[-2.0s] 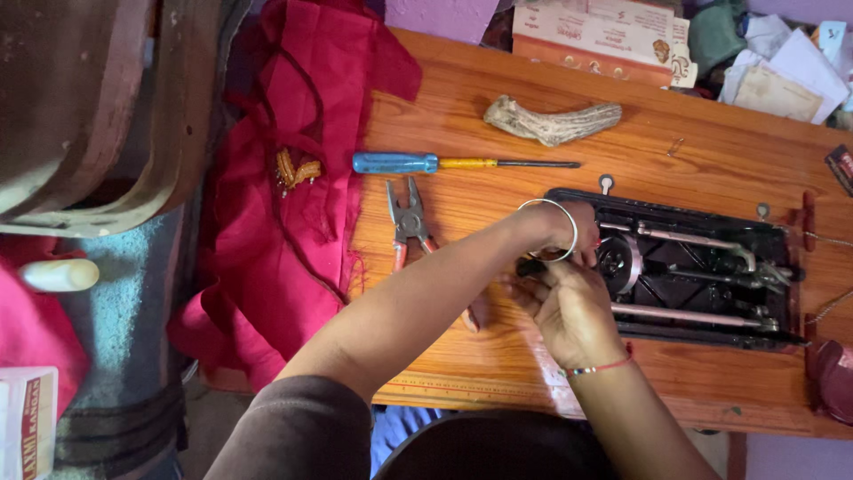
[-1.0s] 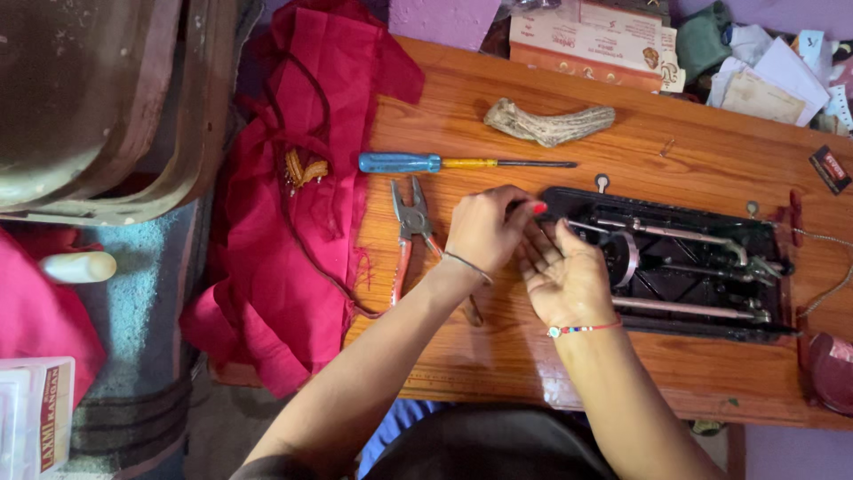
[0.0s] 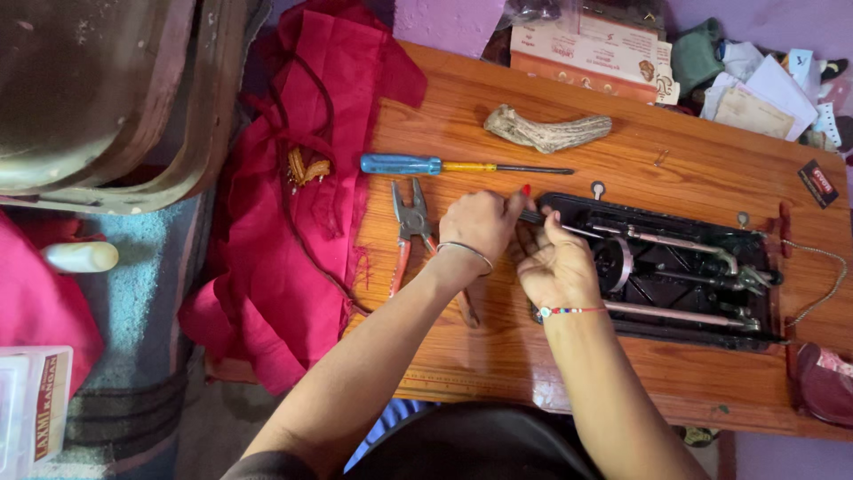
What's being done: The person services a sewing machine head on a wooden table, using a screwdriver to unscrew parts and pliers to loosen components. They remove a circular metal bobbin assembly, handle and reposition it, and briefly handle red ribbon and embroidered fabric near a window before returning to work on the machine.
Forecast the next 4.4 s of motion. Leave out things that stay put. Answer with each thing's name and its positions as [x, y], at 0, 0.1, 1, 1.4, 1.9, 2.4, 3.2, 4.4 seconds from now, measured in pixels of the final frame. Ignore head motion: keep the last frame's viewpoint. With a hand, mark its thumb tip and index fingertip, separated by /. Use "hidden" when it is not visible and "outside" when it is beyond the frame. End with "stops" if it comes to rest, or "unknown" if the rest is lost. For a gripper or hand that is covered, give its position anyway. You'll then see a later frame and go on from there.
small black-handled screwdriver: [549, 223] [549, 222] [558, 220] [560, 219] [558, 235] [711, 255] [677, 245] [671, 242]
left hand: [524, 192]/[502, 222] [526, 197]/[503, 218] [527, 207]/[520, 197] [533, 189]/[501, 206] [536, 202]/[503, 226] [583, 244]/[587, 231] [599, 226]/[594, 222] [589, 223]/[573, 234]
right hand: [554, 210]/[544, 206] [558, 203]/[541, 204] [562, 194]/[536, 214] [566, 199]/[542, 207] [565, 211]/[547, 212] [686, 246]/[684, 249] [670, 251]/[676, 231] [668, 250]/[673, 232]

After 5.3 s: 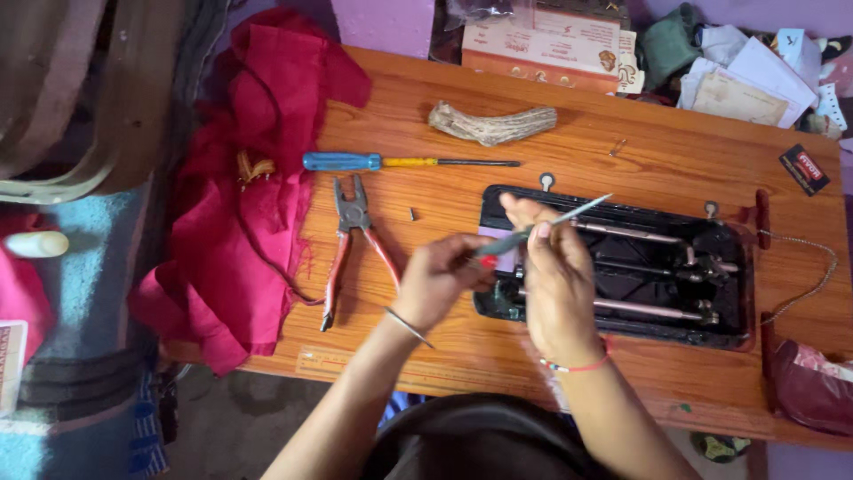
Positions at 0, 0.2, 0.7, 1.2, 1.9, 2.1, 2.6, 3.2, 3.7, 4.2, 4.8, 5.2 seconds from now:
small black-handled screwdriver: [529, 235] [470, 237] [483, 267] [486, 267] [493, 271] [494, 267] [493, 269] [500, 271] [504, 270] [492, 267] [483, 259] [479, 249]
left hand: [494, 266]/[500, 249] [426, 260]/[427, 240] [440, 266]/[449, 257] [449, 251]/[449, 251] [483, 274]/[473, 258] [476, 269]/[469, 261] [482, 277]/[479, 258] [495, 256]/[480, 258] [486, 260]/[483, 258] [495, 243]/[479, 259] [464, 244]/[454, 248] [461, 250]/[457, 231]
right hand: [542, 232]/[526, 216] [574, 231]/[575, 203] [557, 239]/[545, 225] [561, 243]/[553, 227] [551, 248]/[563, 226] [561, 244]/[574, 224] [566, 247]/[577, 229] [490, 273]/[498, 264] [461, 296]/[470, 284] [480, 279]/[486, 265] [476, 271]/[490, 249] [494, 262]/[483, 234]

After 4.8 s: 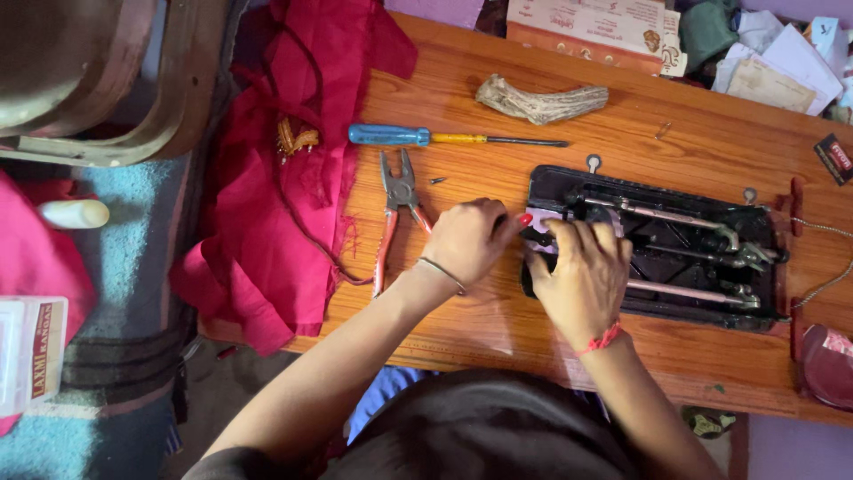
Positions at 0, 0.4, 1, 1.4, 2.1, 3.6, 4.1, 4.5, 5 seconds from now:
small black-handled screwdriver: [538, 237] [535, 227] [545, 232] [515, 251] [523, 248] [534, 252] [517, 244] [515, 247] [542, 246]
left hand: [520, 222]/[504, 226] [518, 228]/[510, 208] [514, 239]/[513, 215] [503, 262]/[513, 240] [515, 255]/[527, 240] [523, 242]/[508, 239] [522, 247]/[502, 244] [525, 246]/[510, 237] [518, 205]/[498, 239]
right hand: [531, 249]/[548, 228] [548, 242]/[541, 212] [557, 253]/[551, 226] [502, 294]/[519, 248] [513, 291]/[529, 257] [528, 262]/[543, 237] [545, 265]/[528, 229] [539, 273]/[533, 247] [554, 255]/[548, 236]

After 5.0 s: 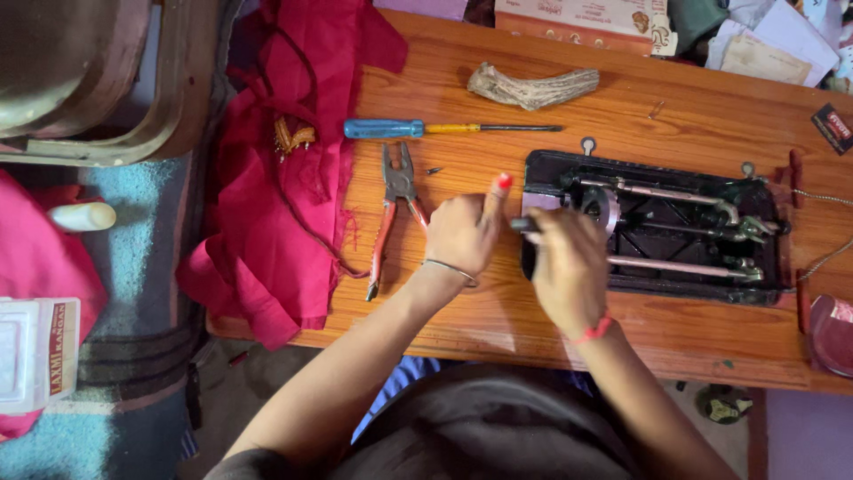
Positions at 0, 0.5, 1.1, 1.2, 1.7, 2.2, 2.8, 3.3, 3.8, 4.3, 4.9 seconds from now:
small black-handled screwdriver: [530, 224] [730, 197] [692, 196] [689, 194] [685, 198] [684, 200] [683, 200] [682, 205] [684, 201] [689, 203] [509, 272]
circular metal bobbin assembly: [600, 211] [600, 211] [600, 211] [600, 211] [600, 211] [600, 211] [600, 211] [600, 211] [602, 206] [551, 202] [468, 216]
left hand: [506, 187]/[490, 224] [582, 236]/[581, 239] [583, 239]/[576, 235] [578, 235]/[570, 237] [577, 234]/[563, 236] [578, 228]/[563, 236] [580, 229]/[565, 231] [532, 213]/[529, 213] [630, 222]/[587, 221] [555, 206]/[548, 211] [461, 247]/[454, 213]
right hand: [543, 231]/[536, 213] [713, 201]/[706, 204] [674, 205]/[683, 194] [671, 205]/[681, 195] [668, 210]/[677, 201] [666, 212]/[676, 203] [667, 215]/[679, 202] [665, 219]/[679, 208] [666, 207]/[680, 199] [669, 213]/[683, 201] [493, 253]/[494, 222]

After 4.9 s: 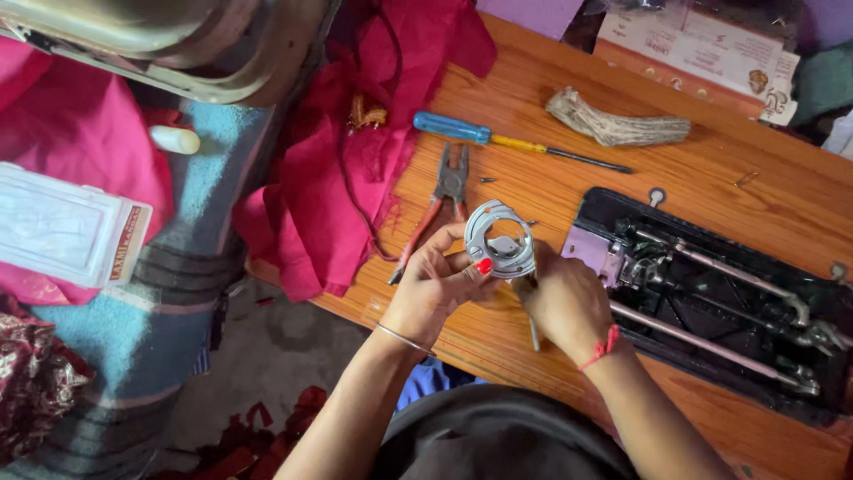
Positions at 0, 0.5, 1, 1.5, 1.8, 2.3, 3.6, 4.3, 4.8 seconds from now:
small black-handled screwdriver: [528, 304] [513, 256] stops
circular metal bobbin assembly: [498, 240] [475, 234] [487, 208] [481, 202] [501, 215] [495, 215] [510, 254] [476, 245] [534, 236]
left hand: [483, 268]/[485, 234] [463, 258]/[467, 229] [471, 236]/[472, 200] [467, 231]/[465, 191] [485, 246]/[485, 210] [483, 243]/[481, 207] [472, 278]/[487, 244] [467, 248]/[462, 218] [526, 233]/[527, 217]
right hand: [518, 282]/[528, 252] [492, 237]/[509, 214] [457, 261]/[475, 225] [440, 291]/[466, 223] [518, 265]/[521, 218] [481, 291]/[487, 227] [516, 269]/[513, 282] [514, 308]/[519, 302] [610, 299]/[616, 291]

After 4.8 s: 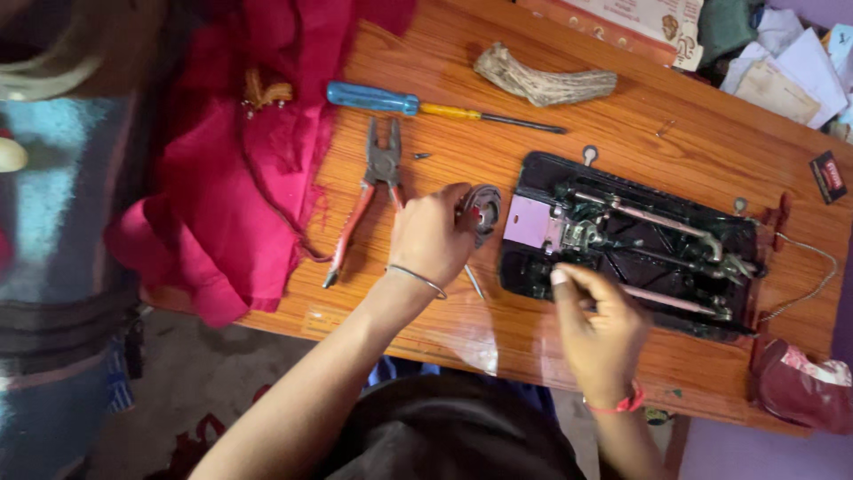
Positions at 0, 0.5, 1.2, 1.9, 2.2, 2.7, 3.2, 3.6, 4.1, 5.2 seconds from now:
left hand: [471, 213]/[470, 193] [474, 207]/[466, 202] [596, 282]/[589, 242] [596, 274]/[582, 246] [543, 215]/[539, 212] [505, 247]/[493, 256] [464, 248]/[468, 234] [404, 266]/[391, 267] [281, 267]/[246, 240] [360, 212]/[361, 185]
right hand: [561, 275]/[566, 265] [638, 251]/[645, 244] [616, 249]/[622, 228] [616, 247]/[625, 229] [620, 250]/[631, 229] [610, 250]/[618, 233] [611, 254]/[614, 257] [544, 256]/[550, 255] [425, 263]/[429, 216] [476, 181]/[502, 137]

